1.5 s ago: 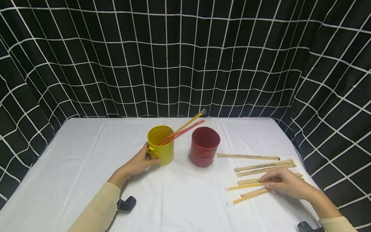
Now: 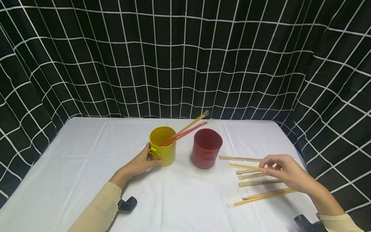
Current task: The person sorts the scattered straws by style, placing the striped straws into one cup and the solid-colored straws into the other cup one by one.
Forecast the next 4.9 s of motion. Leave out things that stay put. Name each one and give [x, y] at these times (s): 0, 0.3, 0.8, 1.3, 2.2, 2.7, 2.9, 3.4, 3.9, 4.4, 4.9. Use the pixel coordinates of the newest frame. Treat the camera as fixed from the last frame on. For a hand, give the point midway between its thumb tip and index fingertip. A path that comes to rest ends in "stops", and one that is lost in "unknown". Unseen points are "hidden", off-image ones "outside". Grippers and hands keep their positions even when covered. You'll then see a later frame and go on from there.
yellow straw in clear wrapper: [261, 169] [256, 160] [249, 147] [242, 133] [222, 117] [205, 126] [194, 131] [187, 136] stops
right hand: [261, 165] [257, 157] [250, 149] [239, 139] [215, 123] [202, 129] [197, 132] [192, 136] [196, 136] [197, 142] [194, 151]

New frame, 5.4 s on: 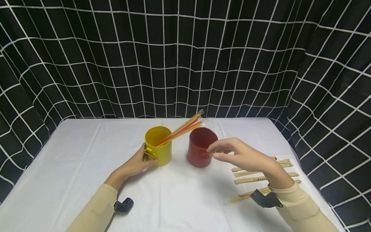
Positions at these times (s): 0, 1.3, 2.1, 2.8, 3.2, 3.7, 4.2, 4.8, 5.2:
yellow straw in clear wrapper: [262, 193] [263, 193] [263, 192] [262, 192] [262, 192] [264, 183] [258, 171] [250, 155] [242, 137]
right hand: [216, 151] [264, 184] [264, 182] [265, 185] [263, 185] [265, 177] [259, 168] [249, 156] [238, 144]

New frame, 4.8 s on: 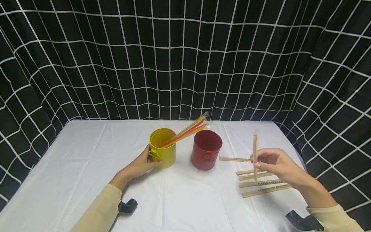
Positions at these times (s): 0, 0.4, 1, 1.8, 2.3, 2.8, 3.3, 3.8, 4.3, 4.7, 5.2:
yellow straw in clear wrapper: [256, 158] [247, 139] [233, 126] [216, 120] [211, 121] [197, 128] [193, 127] [185, 133] stops
right hand: [254, 159] [243, 147] [226, 136] [208, 128] [203, 128] [195, 131] [194, 130] [188, 136] [186, 143] [189, 144] [194, 144]

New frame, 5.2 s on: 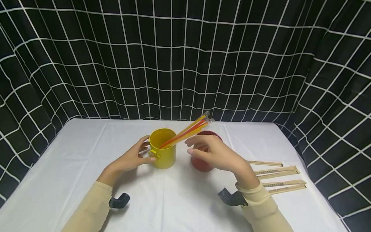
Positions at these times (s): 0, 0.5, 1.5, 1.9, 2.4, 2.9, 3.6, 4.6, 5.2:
straw in brown paper wrapper: [252, 162] [252, 162] [252, 162] [252, 162] [252, 162] [252, 161] [252, 161] [249, 134] [278, 116]
left hand: [165, 143] [157, 126] [202, 153] [206, 149] [209, 149] stops
right hand: [195, 145] [203, 141] [243, 132] [243, 139] [241, 148] [243, 156] [244, 157] [248, 131] [274, 116]

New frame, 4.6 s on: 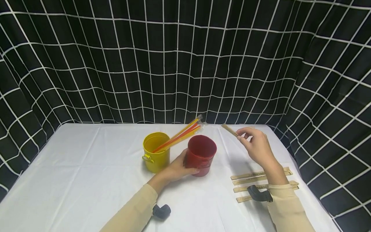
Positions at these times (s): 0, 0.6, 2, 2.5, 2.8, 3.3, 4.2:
straw in brown paper wrapper: [239, 137] [265, 119] [225, 134] [217, 139] stops
right hand: [241, 133] [265, 118] [231, 130] [222, 137] [221, 138] [222, 137] [240, 141]

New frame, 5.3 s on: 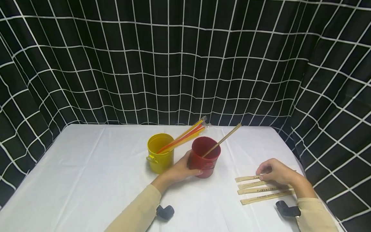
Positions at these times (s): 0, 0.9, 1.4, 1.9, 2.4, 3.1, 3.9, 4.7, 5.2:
straw in brown paper wrapper: [262, 177] [260, 165] [259, 157] [263, 144] [274, 138] [266, 140] [239, 146] [226, 149] [225, 149]
right hand: [260, 172] [257, 161] [255, 153] [261, 143] [269, 136] [267, 136] [243, 143] [237, 145] [240, 148]

